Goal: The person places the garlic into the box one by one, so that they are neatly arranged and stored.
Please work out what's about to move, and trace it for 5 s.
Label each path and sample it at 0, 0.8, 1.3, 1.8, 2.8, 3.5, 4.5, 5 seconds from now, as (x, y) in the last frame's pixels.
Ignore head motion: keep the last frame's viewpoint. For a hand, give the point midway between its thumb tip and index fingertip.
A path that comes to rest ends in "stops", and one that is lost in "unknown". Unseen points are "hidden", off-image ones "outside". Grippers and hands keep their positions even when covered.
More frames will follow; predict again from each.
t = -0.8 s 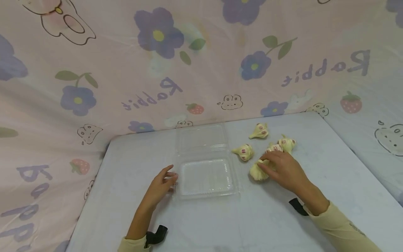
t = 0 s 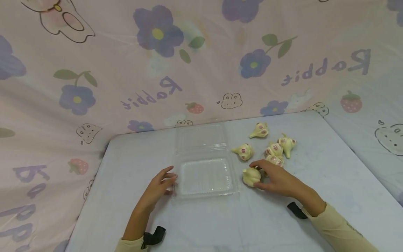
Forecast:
garlic bulb: (251, 176) (250, 167) (245, 157) (229, 151) (194, 154) (188, 163) (187, 167) (188, 167)
right hand: (255, 177) (253, 169) (248, 158) (230, 152) (194, 155) (187, 164) (189, 168) (192, 165)

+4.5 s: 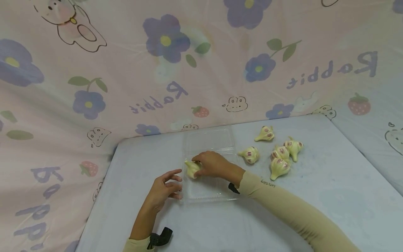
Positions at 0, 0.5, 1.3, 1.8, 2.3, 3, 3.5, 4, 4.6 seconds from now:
garlic bulb: (280, 167) (280, 167) (280, 167) (279, 167) (279, 169) (275, 170) (269, 172) stops
right hand: (195, 171) (198, 167) (253, 154) (279, 166) (282, 171) (277, 171) (270, 172) (273, 171) (274, 170)

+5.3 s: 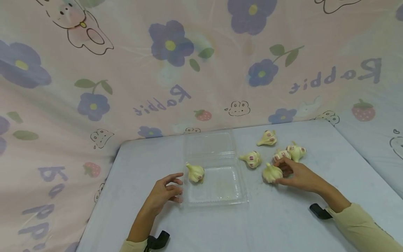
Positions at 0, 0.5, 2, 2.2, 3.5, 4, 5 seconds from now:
garlic bulb: (272, 174) (273, 168) (268, 163) (266, 164) (244, 166) (232, 168) (218, 171)
right hand: (277, 175) (278, 169) (274, 163) (272, 164) (248, 166) (236, 169) (219, 173)

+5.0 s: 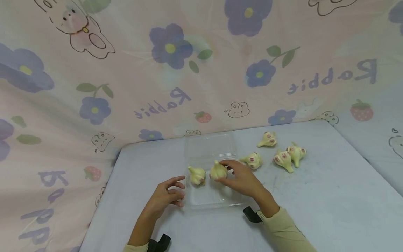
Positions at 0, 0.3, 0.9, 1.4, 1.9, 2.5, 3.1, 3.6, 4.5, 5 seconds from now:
right hand: (219, 173) (218, 173) (218, 173) (218, 173) (219, 172) (245, 160) (255, 159) (256, 160) (259, 157) (260, 158)

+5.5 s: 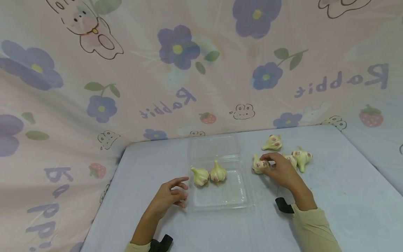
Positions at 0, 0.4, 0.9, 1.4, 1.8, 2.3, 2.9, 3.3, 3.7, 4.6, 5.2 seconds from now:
garlic bulb: (259, 165) (259, 165) (258, 168) (258, 173) (258, 173) (257, 172) (258, 172) (258, 171) (258, 170) (262, 162) (260, 161)
right hand: (264, 165) (262, 168) (263, 169) (260, 173) (259, 173) (263, 170) (262, 173) (263, 173) (264, 171) (268, 164) (265, 161)

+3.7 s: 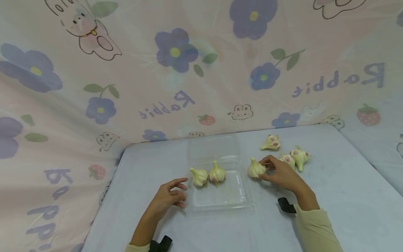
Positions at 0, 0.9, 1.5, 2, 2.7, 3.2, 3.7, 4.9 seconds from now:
garlic bulb: (256, 169) (260, 161) (258, 160) (253, 161) (239, 165) (235, 168) (233, 171) (232, 174)
right hand: (262, 171) (267, 164) (263, 161) (258, 162) (243, 166) (238, 169) (236, 172) (241, 171)

